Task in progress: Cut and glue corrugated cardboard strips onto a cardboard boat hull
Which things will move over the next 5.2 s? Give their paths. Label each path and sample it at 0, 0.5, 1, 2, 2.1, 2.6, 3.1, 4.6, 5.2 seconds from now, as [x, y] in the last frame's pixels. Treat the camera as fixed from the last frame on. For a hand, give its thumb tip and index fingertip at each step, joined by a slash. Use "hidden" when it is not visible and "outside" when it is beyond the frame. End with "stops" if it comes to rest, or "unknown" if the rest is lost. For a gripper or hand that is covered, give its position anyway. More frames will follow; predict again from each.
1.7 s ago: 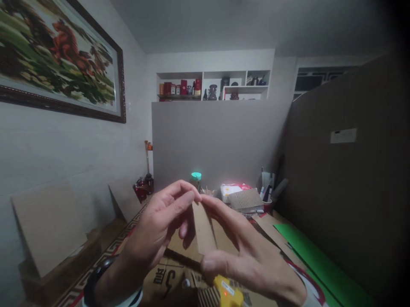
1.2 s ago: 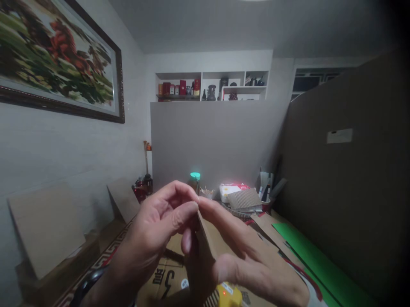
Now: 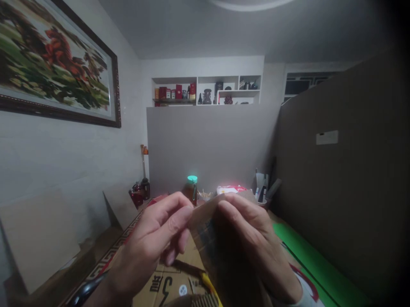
cardboard strip with blue printing: [218, 252] [221, 254] [204, 236] [201, 242] [201, 241] [196, 234] [195, 230] [211, 197] [214, 196]
left hand: [196, 202]/[193, 223] [215, 235]/[213, 213] [208, 234]/[207, 223] [201, 238]/[197, 235] [202, 237]/[198, 234] [200, 232]/[194, 229] [196, 232]/[196, 225] [201, 210]/[204, 227] [203, 210]/[205, 229]
right hand: [217, 199]/[217, 221] [213, 203]/[205, 224] [210, 228]/[212, 242] [205, 235]/[207, 248] [205, 235]/[206, 249] [203, 229]/[198, 240] [200, 233]/[202, 247] [204, 218]/[207, 231] [207, 216]/[208, 229]

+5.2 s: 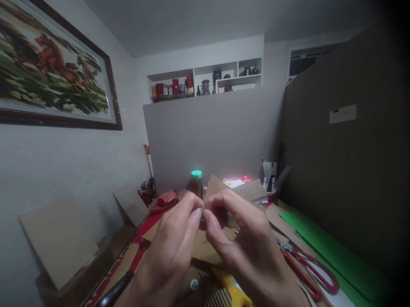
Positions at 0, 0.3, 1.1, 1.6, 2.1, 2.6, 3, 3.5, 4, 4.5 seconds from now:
cardboard strip with blue printing: [215, 189] [224, 188] [215, 189] [216, 216] [217, 248] [205, 292] [228, 237] [204, 226] [199, 217] [197, 228]
left hand: [203, 206]/[207, 226] [201, 205]/[209, 222] [202, 206]/[205, 223] [223, 219]/[216, 185] [222, 215]/[219, 183] [230, 227]/[242, 236] [207, 234]/[223, 221] [199, 239]/[199, 230] [202, 233]/[195, 230] [207, 228]/[192, 231]
right hand: [208, 212]/[210, 226] [208, 210]/[211, 223] [208, 210]/[210, 220] [213, 202]/[218, 215] [220, 195]/[224, 206] [218, 198]/[215, 198] [251, 178]/[250, 186] [214, 226]/[223, 240] [199, 256]/[213, 269] [198, 250]/[213, 271]

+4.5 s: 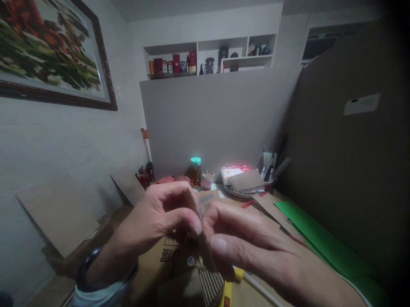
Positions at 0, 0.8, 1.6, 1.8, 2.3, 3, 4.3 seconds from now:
cardboard strip with blue printing: [204, 217] [202, 226] [209, 193] [207, 188] [202, 183] [195, 177] [188, 162]
left hand: [214, 217]/[197, 219] [206, 215]/[194, 217] [212, 237]/[206, 234] [210, 236]/[205, 237] [201, 227]/[200, 229] [194, 225]/[197, 232] [196, 218]/[208, 217]
right hand: [205, 240]/[223, 263] [206, 241]/[211, 250] [202, 217]/[215, 241] [201, 221]/[213, 245] [207, 225]/[203, 237] [200, 229]/[206, 241] [203, 227]/[212, 233]

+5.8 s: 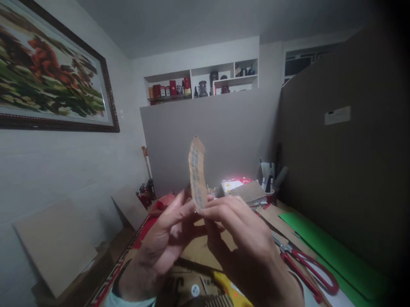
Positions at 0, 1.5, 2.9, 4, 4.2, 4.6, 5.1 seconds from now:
cardboard strip with blue printing: [198, 175] [183, 167] [192, 170] [187, 168] stops
left hand: [196, 199]/[203, 187] [204, 206]/[200, 194] [207, 220]/[198, 198] [201, 211]/[196, 194] stops
right hand: [212, 218]/[202, 228] [207, 221]/[212, 241] [210, 229]/[205, 244] [207, 227]/[199, 238] stops

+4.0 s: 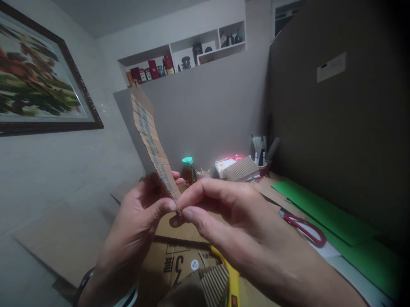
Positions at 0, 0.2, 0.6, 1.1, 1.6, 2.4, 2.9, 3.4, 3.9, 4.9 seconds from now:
cardboard strip with blue printing: [154, 147] [153, 145] [153, 146] [154, 147] [155, 148] [157, 149] [160, 149] [158, 151] [154, 151] [158, 154]
left hand: [177, 193]/[175, 177] [176, 191]/[175, 176] [178, 192]/[175, 176] [179, 191]/[177, 176] [176, 190]/[176, 176] [177, 193]/[177, 178] [179, 195]/[184, 181] [176, 195]/[184, 175] [171, 194]/[184, 175] [182, 189]/[189, 179]
right hand: [182, 209]/[172, 223] [184, 212]/[173, 222] [185, 212]/[172, 221] [186, 210]/[174, 221] [186, 211]/[173, 221] [187, 209]/[178, 219] [185, 208]/[173, 220] [185, 211]/[175, 234] [182, 217]/[167, 236] [193, 201]/[187, 219]

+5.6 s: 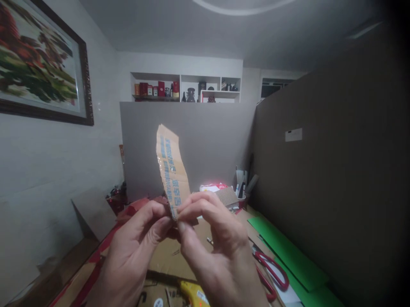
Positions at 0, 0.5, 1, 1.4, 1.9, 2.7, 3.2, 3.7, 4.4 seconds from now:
cardboard strip with blue printing: [172, 169] [186, 167] [200, 145] [174, 165] [151, 177] [108, 174] [135, 161] [151, 166] [152, 165]
left hand: [175, 214]/[178, 218] [181, 220]/[184, 220] [181, 220]/[182, 217] [182, 220]/[184, 219] [164, 206]/[169, 194] [170, 215]/[169, 183] [181, 227]/[182, 195] [175, 224]/[178, 193] [177, 219]/[182, 196]
right hand: [185, 222]/[178, 233] [186, 224]/[177, 238] [182, 224]/[175, 240] [185, 224]/[177, 234] [182, 229]/[175, 215] [174, 226]/[169, 227] [169, 233]/[183, 228] [172, 233]/[186, 226] [169, 235]/[182, 230]

